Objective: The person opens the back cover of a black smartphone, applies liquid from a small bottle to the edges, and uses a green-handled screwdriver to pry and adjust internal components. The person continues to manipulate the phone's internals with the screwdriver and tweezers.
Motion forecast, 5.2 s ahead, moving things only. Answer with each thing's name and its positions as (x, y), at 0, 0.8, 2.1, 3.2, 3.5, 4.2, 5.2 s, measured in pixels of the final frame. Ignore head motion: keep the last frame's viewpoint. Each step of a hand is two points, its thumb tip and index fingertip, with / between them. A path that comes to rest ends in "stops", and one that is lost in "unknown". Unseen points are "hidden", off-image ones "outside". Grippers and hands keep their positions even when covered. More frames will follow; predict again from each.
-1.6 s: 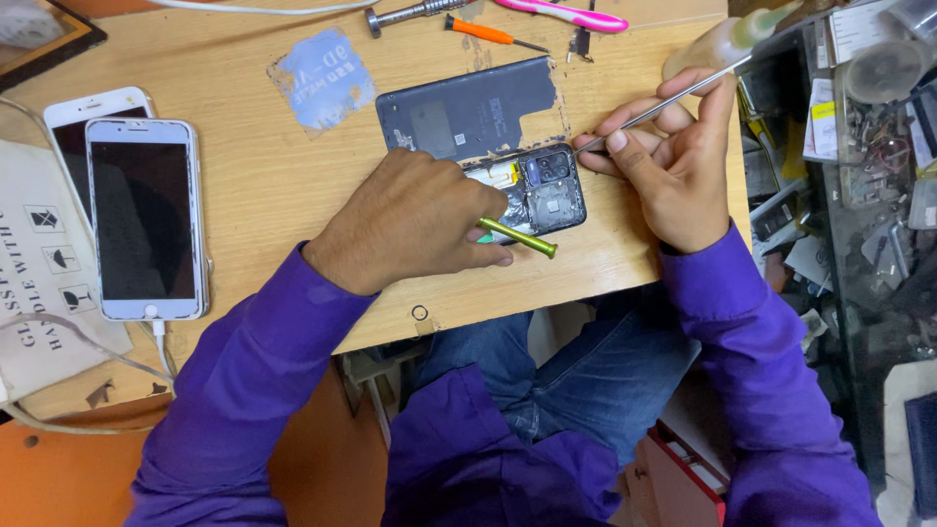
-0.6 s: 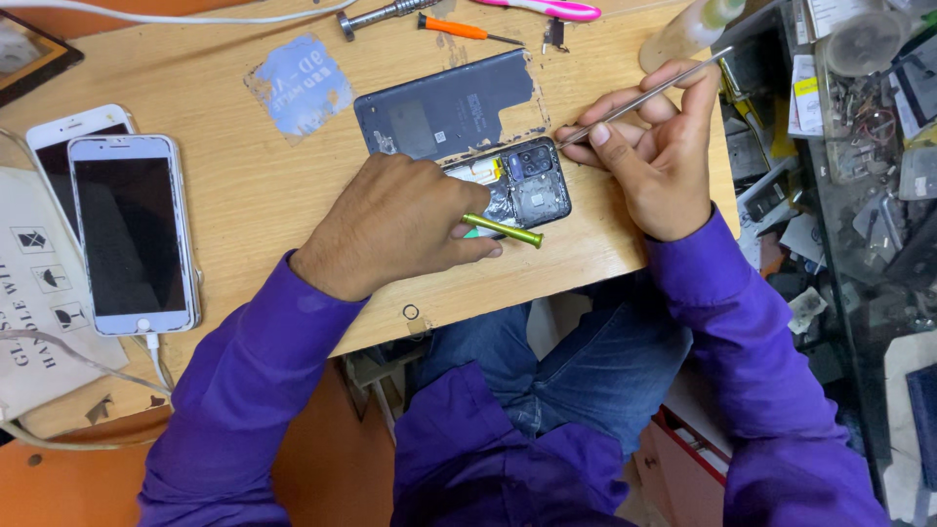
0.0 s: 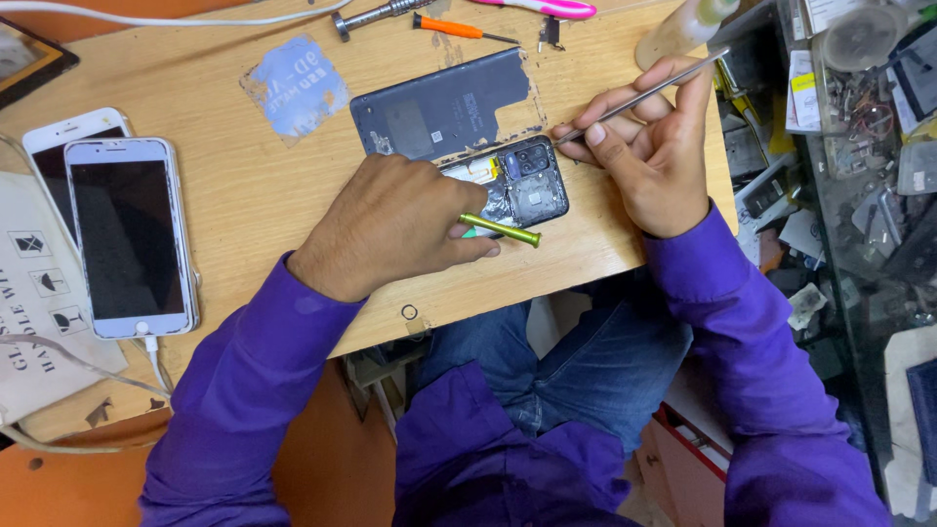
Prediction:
green-handled screwdriver: (498, 228) (466, 231) (504, 225) stops
left hand: (490, 254)/(454, 229) (471, 258)/(438, 227) (497, 249)/(460, 226) stops
right hand: (593, 128)/(642, 86) (575, 129)/(617, 87) (597, 123)/(644, 59) (596, 123)/(644, 85) (596, 123)/(643, 83) (594, 121)/(639, 86) (599, 123)/(642, 70)

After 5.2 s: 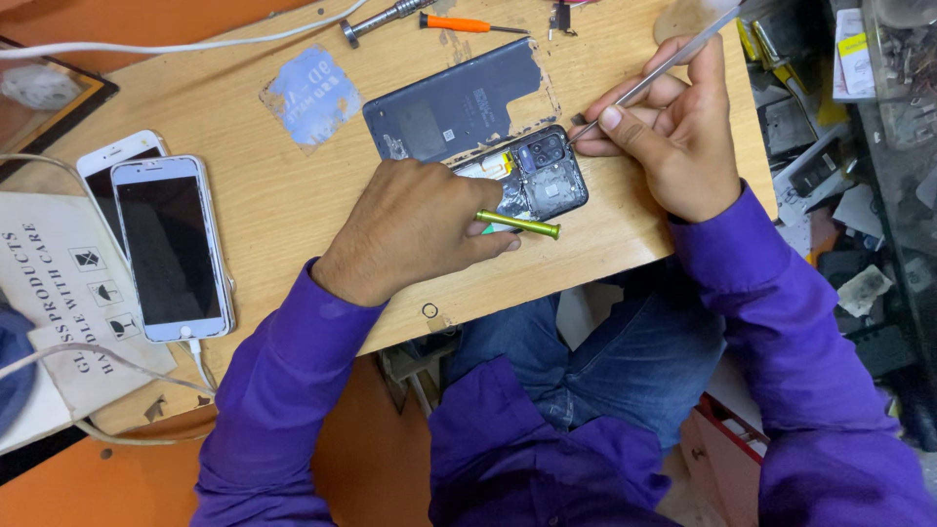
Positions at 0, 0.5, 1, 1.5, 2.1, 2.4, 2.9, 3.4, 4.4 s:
green-handled screwdriver: (515, 222) (514, 223) (515, 223) (536, 233) (552, 262) (577, 327) (615, 289) (667, 29) (603, 71)
metal tweezers: (656, 73) (654, 81) (670, 97) (680, 142) (795, 150) (632, 66) stops
left hand: (510, 246)/(471, 226) (510, 247)/(468, 227) (508, 247)/(473, 224) (555, 230)/(521, 197) (561, 227)/(533, 220) (593, 315)/(552, 287) (567, 283)/(584, 246) (499, 133)/(437, 45) (471, 127)/(450, 66)
right hand: (613, 111)/(657, 54) (616, 114)/(659, 63) (643, 126)/(678, 81) (650, 160)/(688, 127) (711, 146)/(781, 122) (633, 98)/(655, 64) (666, 352)/(603, 281) (680, 29)/outside (571, 112)/(638, 26)

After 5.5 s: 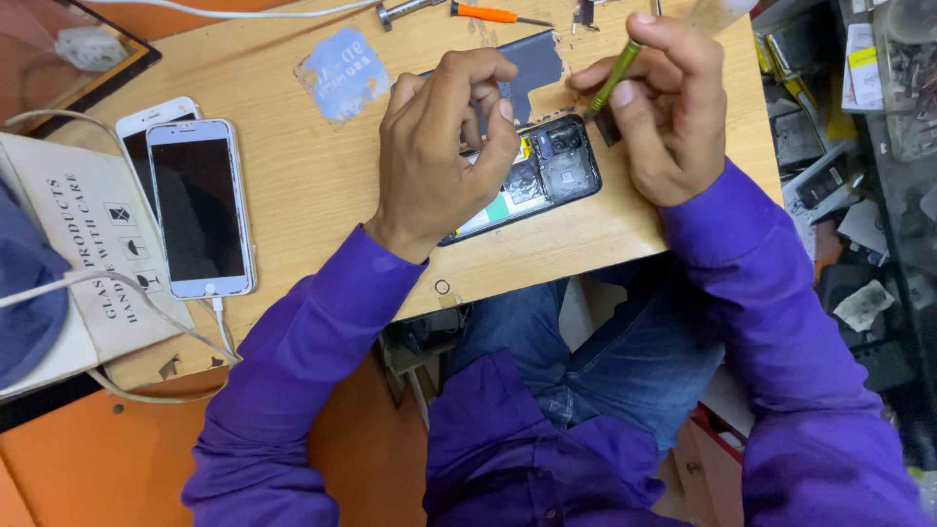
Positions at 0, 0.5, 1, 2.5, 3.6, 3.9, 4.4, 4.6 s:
green-handled screwdriver: (615, 76) (663, 46) (705, 37) (748, 27) (595, 123) (575, 127) (560, 122) (571, 112)
left hand: (507, 108)/(508, 74) (551, 132)/(548, 119) (578, 125)/(573, 115) (563, 118)/(562, 115) (468, 80)/(453, 60) (479, 100)/(461, 83) (418, 42)/outside (477, 92)/(469, 52)
right hand: (596, 94)/(640, 28) (630, 61)/(721, 12) (674, 39)/(777, 1) (686, 41)/outside (582, 137)/(594, 82) (573, 127)/(581, 78) (573, 117)/(563, 79) (557, 112)/(563, 70)

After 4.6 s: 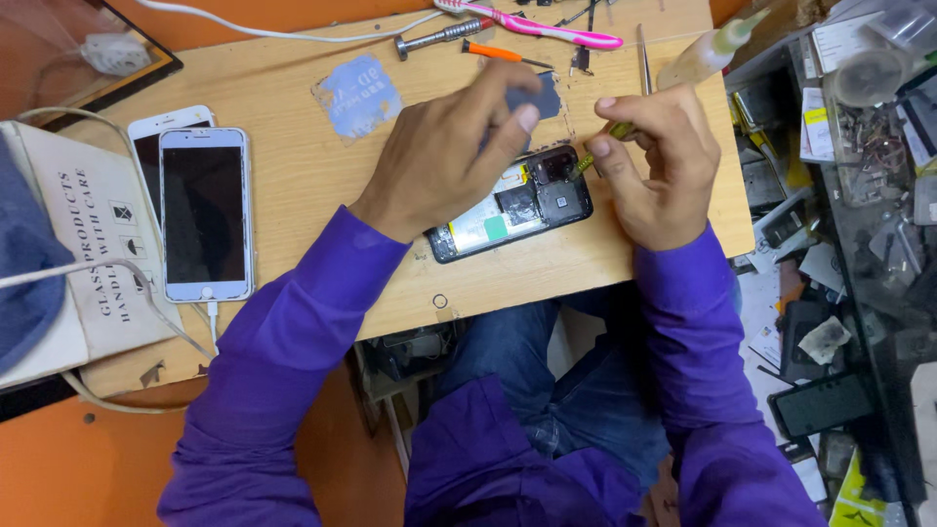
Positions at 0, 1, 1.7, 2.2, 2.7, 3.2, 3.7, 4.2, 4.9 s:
green-handled screwdriver: (605, 145) (611, 152) (646, 151) (598, 160) (579, 167) (575, 163) (571, 168) (564, 153) (569, 155)
left hand: (524, 122)/(516, 89) (541, 186)/(527, 182) (568, 202)/(551, 171) (491, 132)/(473, 129) (497, 142)/(482, 136) (490, 231)/(469, 184) (455, 146)/(428, 111) (459, 140)/(435, 111) (525, 196)/(524, 176)
right hand: (591, 145)/(601, 109) (603, 152)/(624, 104) (625, 156)/(691, 109) (590, 165)/(635, 115) (574, 174)/(591, 126) (572, 158)/(576, 126) (567, 158)/(576, 128) (553, 148)/(556, 108) (577, 159)/(578, 104)

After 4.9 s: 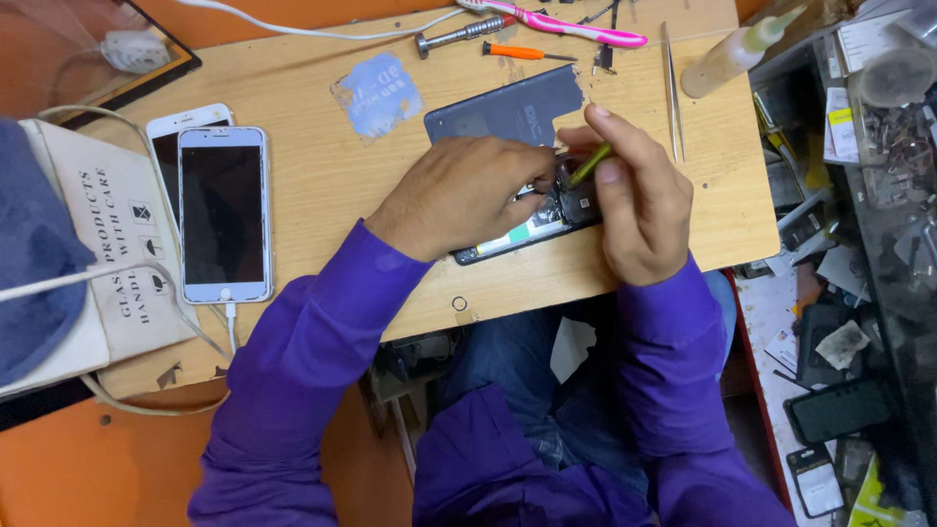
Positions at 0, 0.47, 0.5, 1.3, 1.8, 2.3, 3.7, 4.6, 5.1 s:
green-handled screwdriver: (589, 164) (629, 155) (641, 153) (615, 153) (610, 152) (598, 169) (665, 158) (643, 184) (641, 178)
left hand: (540, 203)/(539, 183) (553, 194)/(542, 172) (556, 196)/(545, 171) (539, 191)/(545, 171) (546, 197)/(545, 173) (536, 195)/(541, 173) (560, 204)/(552, 174) (555, 204)/(550, 175) (565, 221)/(561, 193)
right hand: (596, 168)/(599, 113) (605, 152)/(673, 91) (610, 152)/(685, 90) (592, 160)/(646, 101) (589, 160)/(644, 103) (576, 179)/(601, 134) (637, 168)/(701, 106) (641, 188)/(662, 146) (650, 173)/(658, 140)

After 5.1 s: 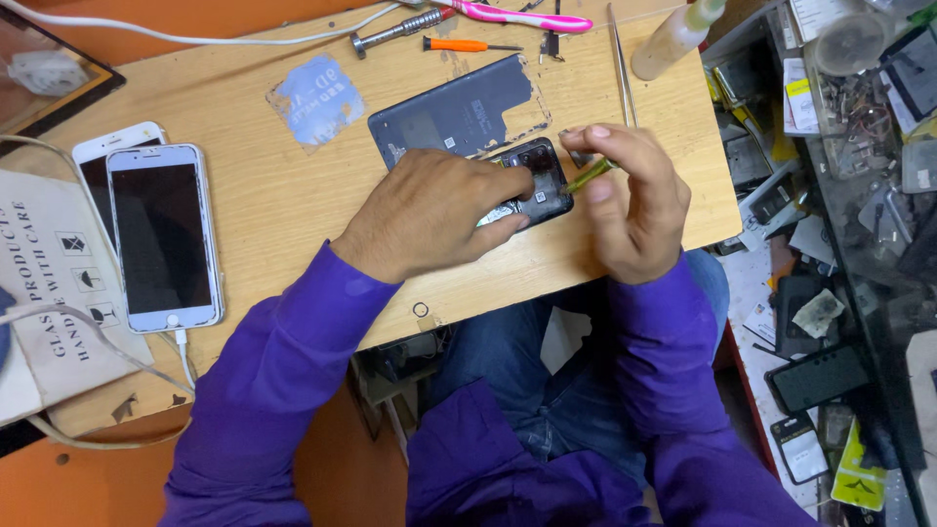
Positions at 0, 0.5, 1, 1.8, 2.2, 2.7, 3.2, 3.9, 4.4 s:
green-handled screwdriver: (589, 174) (594, 169) (599, 166) (613, 159) (599, 171) (611, 157) (691, 129) (689, 136) (677, 134)
left hand: (521, 222)/(515, 193) (523, 232)/(514, 189) (527, 217)/(513, 190) (528, 206)/(519, 185) (528, 207)/(519, 187) (552, 205)/(545, 183) (570, 189)/(561, 177) (575, 184)/(555, 179) (570, 190)/(557, 184)
right hand: (599, 168)/(600, 134) (610, 164)/(602, 129) (592, 167)/(618, 109) (587, 169)/(630, 113) (585, 180)/(613, 124) (588, 165)/(628, 103) (657, 137)/(735, 80) (659, 141)/(734, 82) (648, 142)/(719, 79)

